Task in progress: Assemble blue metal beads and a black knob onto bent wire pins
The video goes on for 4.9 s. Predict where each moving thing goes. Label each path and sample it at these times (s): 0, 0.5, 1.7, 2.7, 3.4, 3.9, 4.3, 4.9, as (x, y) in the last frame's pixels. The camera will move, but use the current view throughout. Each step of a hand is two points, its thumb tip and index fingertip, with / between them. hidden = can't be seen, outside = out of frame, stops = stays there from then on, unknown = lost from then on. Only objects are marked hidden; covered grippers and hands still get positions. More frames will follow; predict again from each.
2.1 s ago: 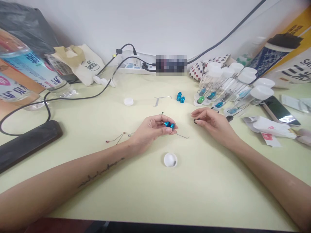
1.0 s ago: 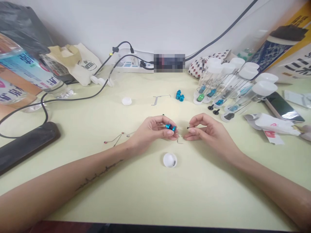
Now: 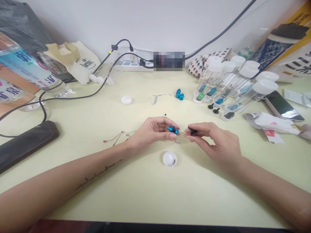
black knob: (193, 131) (191, 134) (185, 137) (183, 134) (183, 136) (184, 139) stops
right hand: (192, 136)/(188, 128) (191, 138)/(186, 129) (186, 142)/(183, 139) (184, 139)/(184, 133) (184, 136)/(186, 132) (186, 134)/(183, 133) stops

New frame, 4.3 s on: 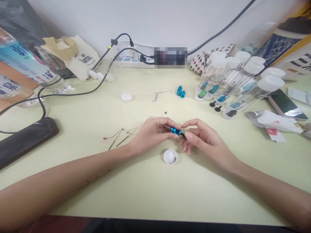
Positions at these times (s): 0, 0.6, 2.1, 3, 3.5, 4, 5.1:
blue metal beads on bent wire pin: (176, 131) (176, 132) (171, 122) (175, 130) (176, 132) (175, 129) (169, 122)
black knob: (184, 136) (185, 136) (180, 125) (184, 134) (186, 137) (185, 133) (177, 122)
left hand: (181, 137)/(182, 131) (181, 138)/(182, 131) (176, 129)/(176, 122) (181, 137)/(181, 129) (181, 139)/(182, 131) (181, 136)/(181, 129) (174, 127)/(174, 121)
right hand: (186, 135)/(182, 129) (188, 133)/(182, 130) (196, 132)/(186, 124) (186, 137)/(184, 138) (187, 140)/(186, 138) (186, 136)/(183, 134) (176, 125)/(177, 127)

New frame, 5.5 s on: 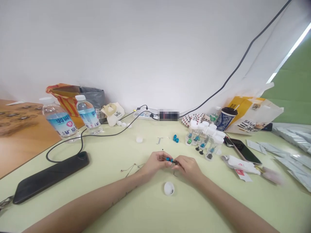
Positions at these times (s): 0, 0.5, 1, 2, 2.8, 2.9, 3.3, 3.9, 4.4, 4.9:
black knob: (176, 162) (175, 163) (178, 167) (179, 166) (180, 166) (180, 167) (180, 166) (180, 168) (180, 168) (180, 165)
right hand: (173, 165)/(175, 165) (173, 165)/(176, 167) (175, 167)/(178, 171) (177, 169)/(179, 171) (177, 170)/(180, 171) (177, 169)/(179, 169) (177, 170)/(180, 171) (178, 169)/(179, 170) (178, 169)/(180, 171) (177, 173)/(181, 169)

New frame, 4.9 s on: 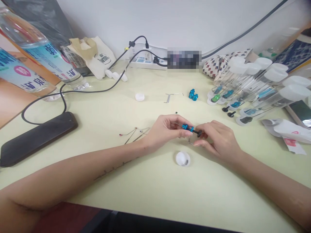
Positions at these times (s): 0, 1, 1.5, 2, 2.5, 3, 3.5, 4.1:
right hand: (194, 144)/(198, 137) (195, 136)/(198, 137) (195, 139)/(196, 137) (195, 140)/(198, 139) (195, 140)/(199, 140) (195, 141)/(200, 140) (194, 135)/(198, 136) (194, 138)/(198, 137)

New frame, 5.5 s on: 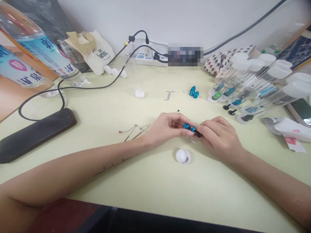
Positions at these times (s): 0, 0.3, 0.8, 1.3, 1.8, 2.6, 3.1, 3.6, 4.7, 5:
right hand: (195, 134)/(199, 136) (193, 142)/(200, 138) (194, 143)/(200, 139) (191, 140)/(196, 131) (194, 141)/(201, 138) (195, 135)/(199, 134) (197, 132)/(198, 133) (195, 133)/(198, 135) (194, 142)/(200, 137) (195, 134)/(199, 135)

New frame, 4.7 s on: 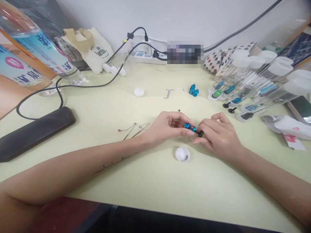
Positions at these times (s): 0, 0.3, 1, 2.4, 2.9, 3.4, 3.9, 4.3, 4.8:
blue metal beads on bent wire pin: (190, 127) (189, 125) (188, 125) (190, 128) (189, 126) (189, 125) (188, 123) (187, 122) (189, 125)
black knob: (200, 133) (199, 132) (198, 132) (200, 134) (198, 132) (199, 130) (198, 129) (197, 127) (199, 130)
left hand: (197, 135)/(195, 128) (196, 133)/(194, 126) (195, 132)/(194, 127) (196, 136)/(195, 129) (195, 133)/(194, 126) (195, 133)/(194, 126) (194, 130)/(193, 124) (194, 129)/(192, 123) (196, 132)/(193, 126)
right hand: (193, 140)/(200, 135) (194, 132)/(198, 133) (193, 133)/(198, 134) (193, 139)/(200, 136) (192, 132)/(198, 133) (194, 130)/(194, 125) (194, 134)/(195, 130) (194, 136)/(196, 125) (195, 136)/(199, 133)

